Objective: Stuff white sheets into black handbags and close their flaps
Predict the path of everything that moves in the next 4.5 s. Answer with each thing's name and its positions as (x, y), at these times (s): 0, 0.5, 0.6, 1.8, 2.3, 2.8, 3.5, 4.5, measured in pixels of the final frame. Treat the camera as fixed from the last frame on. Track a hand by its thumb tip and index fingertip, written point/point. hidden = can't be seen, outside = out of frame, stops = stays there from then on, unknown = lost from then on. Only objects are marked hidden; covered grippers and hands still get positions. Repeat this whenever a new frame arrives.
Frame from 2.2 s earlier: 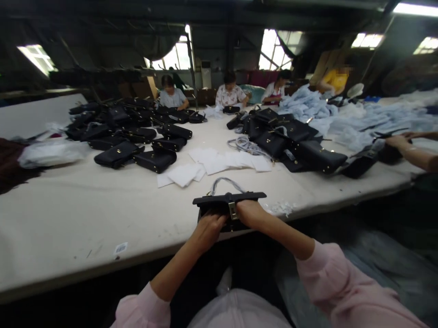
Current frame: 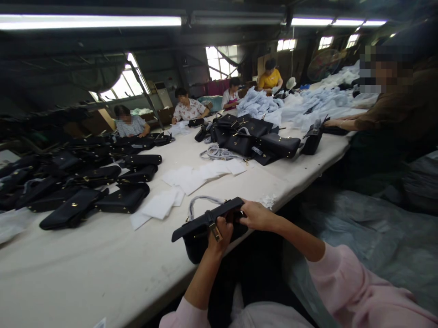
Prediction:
black handbag with gold clasp: (209, 230) (212, 225) (211, 227) (212, 247) (233, 213) (214, 114) (228, 124) (228, 124)
black handbag with gold clasp: (123, 198) (123, 198) (123, 198) (123, 198) (123, 198) (123, 198) (122, 200) (187, 211)
left hand: (230, 214)/(232, 213) (193, 227)/(193, 233) (187, 230)/(187, 232) unknown
right hand: (237, 217)/(234, 214) (241, 212)/(239, 205) (240, 213)/(239, 206) (241, 251)/(232, 239) (243, 192)/(240, 186) (211, 115)/(209, 117) (137, 187)/(140, 183) (175, 164)/(184, 169)

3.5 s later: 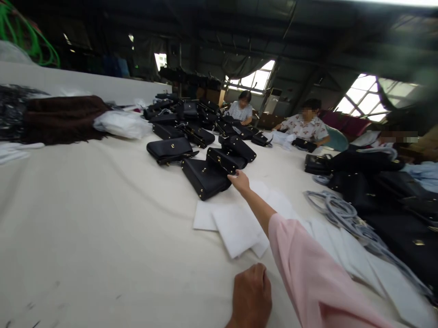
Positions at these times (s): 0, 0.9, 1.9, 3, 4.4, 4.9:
white padding sheet: hidden hidden hidden hidden outside (428, 296)
left hand: (261, 276)/(267, 280) (269, 292)/(271, 279) unknown

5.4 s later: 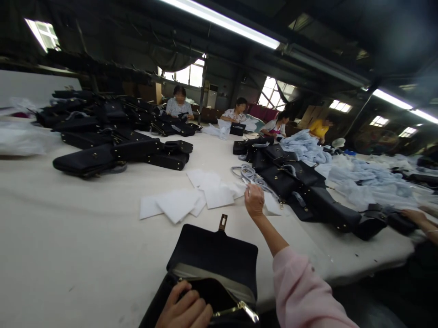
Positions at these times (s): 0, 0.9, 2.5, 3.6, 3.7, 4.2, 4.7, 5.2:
black handbag with gold clasp: (205, 282) (205, 306) (206, 317) (226, 322) (227, 307) (218, 327) outside outside
white padding sheet: (240, 190) (252, 260) outside (230, 325) (233, 325) outside outside outside
left hand: (204, 312)/(212, 308) (200, 325)/(211, 316) outside (212, 325)/(216, 322) (213, 321)/(218, 319) outside outside outside
right hand: (249, 191)/(247, 187) (244, 262)/(247, 240) (208, 300)/(192, 303) unknown

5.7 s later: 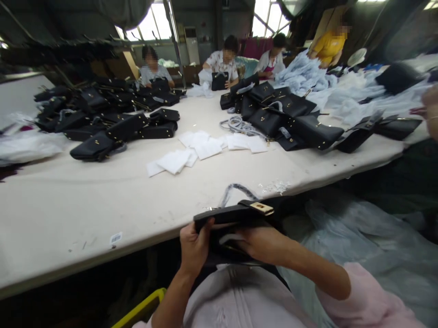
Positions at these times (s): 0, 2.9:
black handbag with gold clasp: (233, 232) (201, 190)
left hand: (208, 219)/(207, 225) (218, 180)/(218, 178)
right hand: (235, 239)/(229, 234) (234, 180)/(228, 175)

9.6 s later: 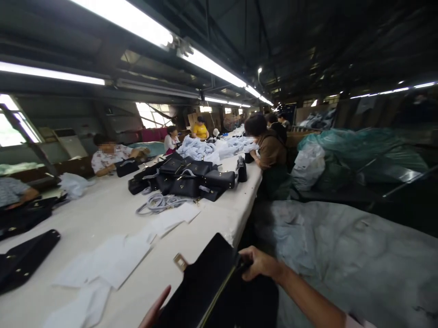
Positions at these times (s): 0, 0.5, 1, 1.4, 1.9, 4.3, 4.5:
black handbag with gold clasp: (219, 292) (183, 308) (146, 325) (143, 323) (165, 310) outside outside
white padding sheet: (174, 217) (174, 217) (174, 217) (174, 217) (174, 217) (190, 219) (162, 271)
right hand: (245, 282)/(236, 270) (177, 292)/(175, 252) (189, 321)/outside (186, 324)/outside outside (202, 226)/(201, 214) (192, 276)/(187, 248)

